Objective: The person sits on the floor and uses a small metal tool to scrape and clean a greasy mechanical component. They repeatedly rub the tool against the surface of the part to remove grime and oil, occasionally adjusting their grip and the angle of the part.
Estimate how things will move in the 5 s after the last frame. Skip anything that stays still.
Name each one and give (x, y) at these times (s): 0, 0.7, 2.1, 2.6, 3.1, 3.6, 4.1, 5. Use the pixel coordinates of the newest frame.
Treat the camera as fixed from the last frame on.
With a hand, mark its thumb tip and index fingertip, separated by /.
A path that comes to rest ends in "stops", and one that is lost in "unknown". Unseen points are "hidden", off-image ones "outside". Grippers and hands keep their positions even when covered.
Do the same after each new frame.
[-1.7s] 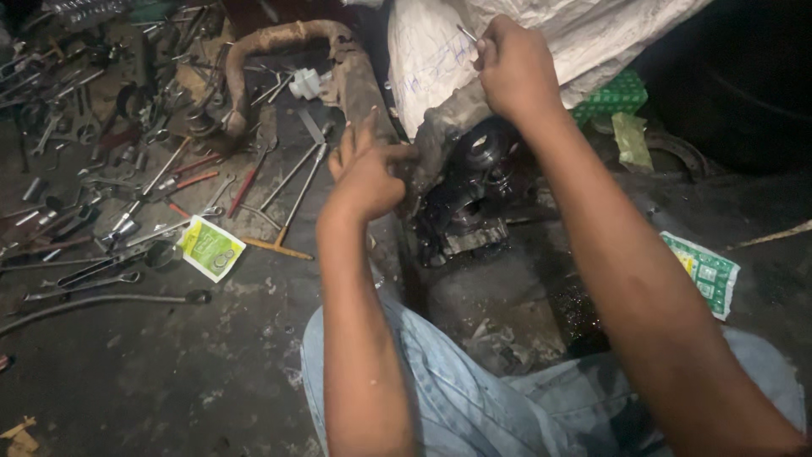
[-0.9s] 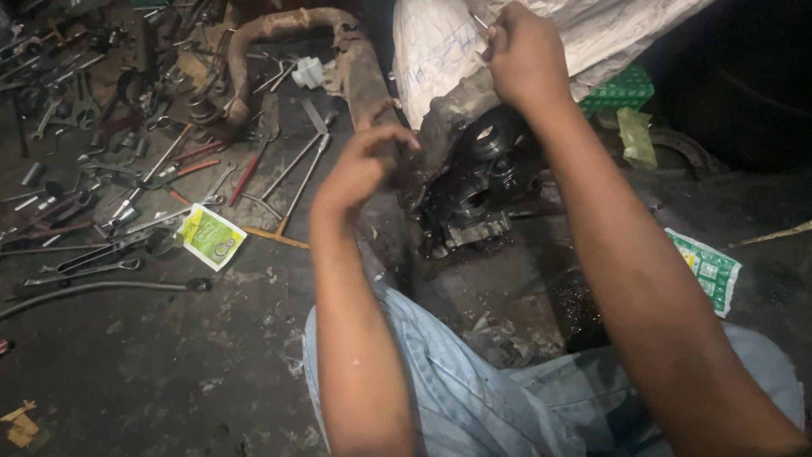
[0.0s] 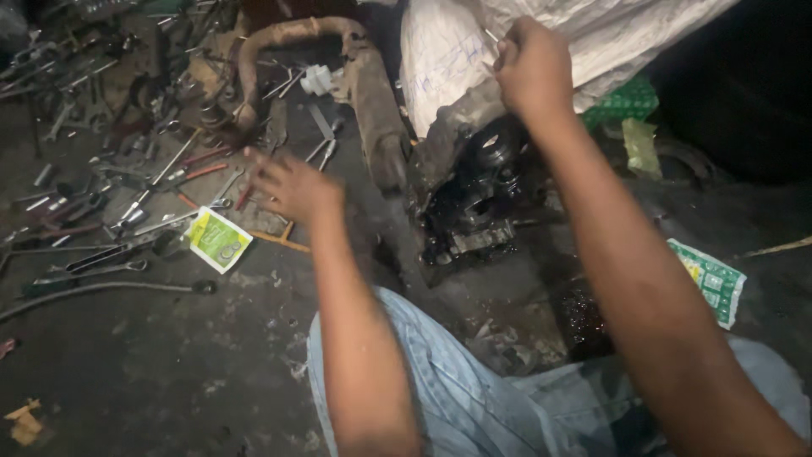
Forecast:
left hand: (349, 131)/(344, 129) (399, 103)/(430, 122) (414, 110)/(409, 102) (390, 102)/(411, 122) (419, 129)/(412, 130) (420, 148)/(427, 160) (376, 129)/(398, 135) (408, 143)/(419, 151)

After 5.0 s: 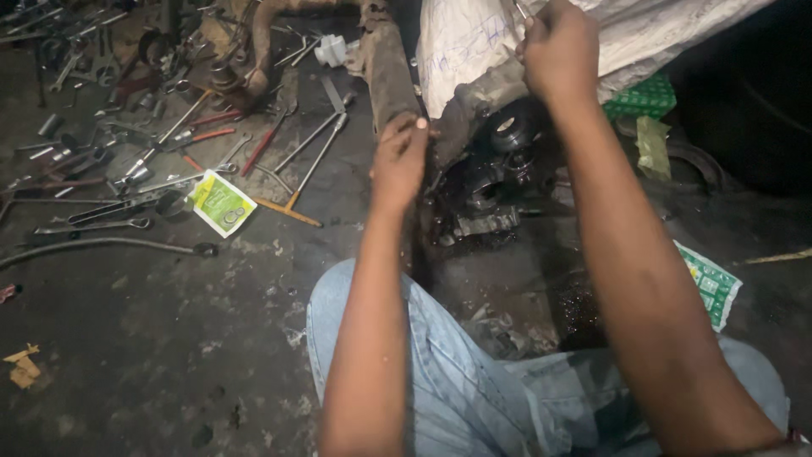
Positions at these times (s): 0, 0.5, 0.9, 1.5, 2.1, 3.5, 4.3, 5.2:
left hand: (423, 125)/(433, 134) (418, 118)/(428, 126) (428, 127)/(426, 128) (439, 140)/(438, 133) (432, 148)/(437, 138) (421, 124)/(431, 125) (405, 117)/(416, 120) (390, 117)/(411, 132)
right hand: (535, 18)/(530, 33) (533, 16)/(530, 33) (537, 18)/(530, 33) (537, 18)/(540, 23) (534, 15)/(538, 22) (529, 16)/(534, 12) (531, 21)/(534, 18) (532, 15)/(540, 13)

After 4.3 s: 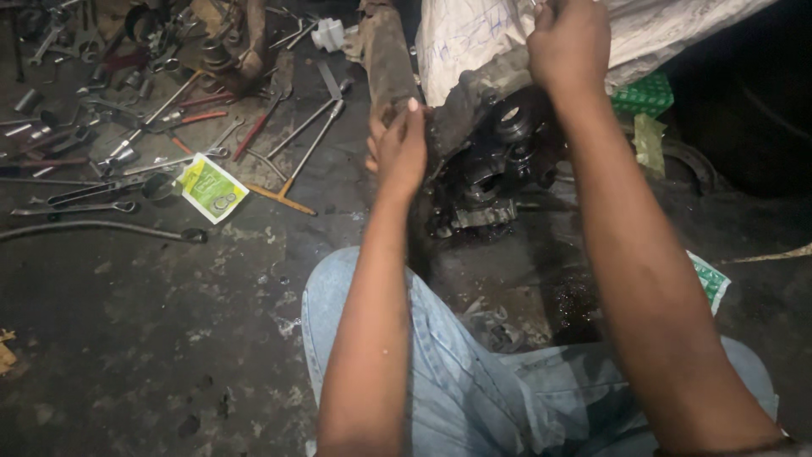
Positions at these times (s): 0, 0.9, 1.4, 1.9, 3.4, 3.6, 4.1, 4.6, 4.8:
greasy metal engine casing: (490, 145) (494, 141) (497, 141) (497, 141) (459, 147) stops
small green-handled screwdriver: hidden hidden hidden hidden (587, 204) (598, 229) (738, 222) (589, 214) (646, 218)
left hand: (413, 104)/(422, 109) (398, 104)/(417, 120) (440, 122)/(436, 134) (439, 116)/(446, 129) (502, 162)/(559, 149) (523, 181)/(586, 183) (534, 184)/(566, 196) (536, 182)/(566, 190) (530, 180)/(566, 192)
right hand: (548, 10)/(550, 7) (547, 4)/(555, 3) (545, 8)/(553, 13) (543, 11)/(552, 15) (595, 215)/(600, 194) (593, 229)/(600, 221) (725, 227)/(731, 233) (589, 221)/(603, 219) (637, 228)/(645, 228)

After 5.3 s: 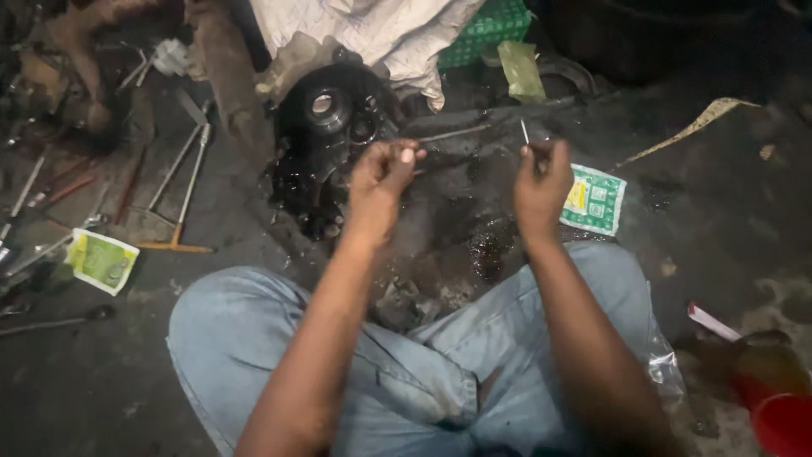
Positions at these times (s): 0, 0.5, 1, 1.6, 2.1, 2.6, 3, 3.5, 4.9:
small green-handled screwdriver: (528, 142) (513, 145) (509, 149) (444, 179) (461, 168) (480, 155) (497, 143) (509, 150) (513, 149)
left hand: (409, 152)/(416, 151) (428, 195)/(420, 189) (419, 167)/(439, 193) (392, 155)/(444, 173) (394, 151)/(444, 163) (391, 155)/(450, 160) (382, 152)/(445, 150) (277, 172)/(205, 125) (302, 185)/(256, 200)
right hand: (522, 149)/(532, 148) (512, 148)/(520, 147) (508, 151)/(516, 150) (455, 192)/(461, 188) (463, 178)/(470, 172) (478, 171)/(482, 168) (491, 157)/(499, 158) (509, 156)/(514, 153) (517, 155)/(522, 155)

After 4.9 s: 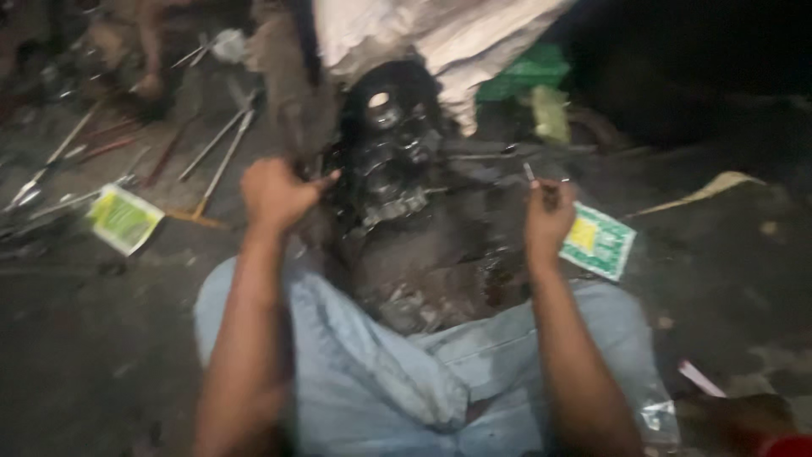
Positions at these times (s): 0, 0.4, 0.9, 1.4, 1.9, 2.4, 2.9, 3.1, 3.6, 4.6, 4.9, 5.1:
greasy metal engine casing: (381, 146) (377, 128) (416, 107) (533, 68) (573, 90) (563, 108) (570, 77) (592, 105) (517, 121) (483, 102) (479, 87) (480, 80)
small green-handled screwdriver: (532, 178) (529, 181) (551, 181) (632, 184) (768, 44) (785, 58) (785, 45) (811, 98) (742, 126) (652, 60) (654, 41) (668, 42)
left hand: (336, 179)/(290, 185) (330, 164)/(301, 160) (371, 158)/(337, 143) (496, 88)/(457, 52) (572, 88)/(558, 23) (378, 80)/(399, 67) (406, 46)/(424, 37) (424, 42)/(459, 31) (328, 50)/(377, 41) (447, 101)/outside (464, 65)/(425, 15) (466, 79)/(416, 29)
right hand: (535, 184)/(539, 185) (528, 187)/(541, 175) (539, 178)/(538, 180) (618, 183)/(605, 181) (751, 51)/(736, 62) (766, 65)/(746, 78) (770, 53)/(749, 64) (798, 111)/(771, 111) (721, 136)/(700, 143) (642, 70)/(629, 76) (639, 52)/(625, 65) (646, 47)/(649, 53)

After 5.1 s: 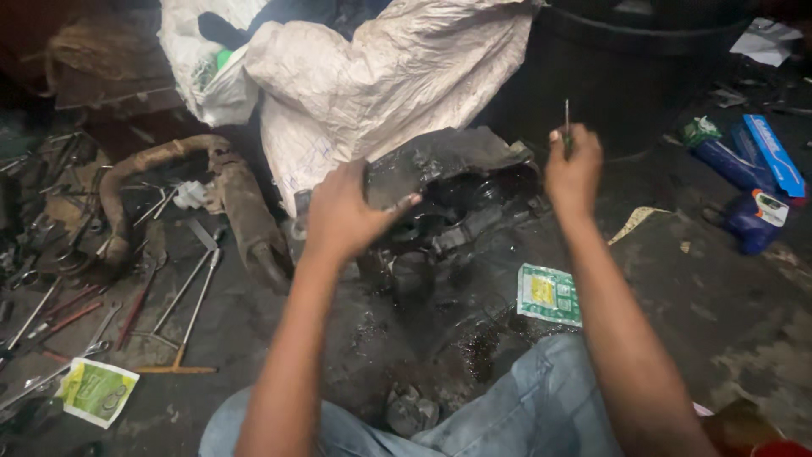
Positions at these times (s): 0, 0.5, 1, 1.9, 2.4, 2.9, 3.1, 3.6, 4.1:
greasy metal engine casing: (429, 197) (408, 209) (400, 225) (413, 206) (410, 201) (405, 206) (408, 206) (414, 208) (413, 211)
small green-handled screwdriver: (567, 129) (518, 149) (515, 164) (510, 192) (495, 208) (495, 206) (484, 196) (479, 200) (485, 223)
left hand: (417, 200)/(363, 163) (384, 244)/(327, 194) (414, 255)/(353, 200) (428, 229)/(365, 195) (426, 223)/(362, 188) (427, 224)/(364, 193) (431, 226)/(364, 188) (435, 231)/(370, 189) (434, 232)/(369, 192)
right hand: (551, 136)/(555, 138) (520, 163)/(524, 145) (489, 182)/(494, 164) (513, 207)/(518, 190) (485, 211)/(491, 197) (487, 210)/(491, 202) (478, 201)/(485, 198) (468, 199)/(480, 193) (475, 219)/(487, 211)

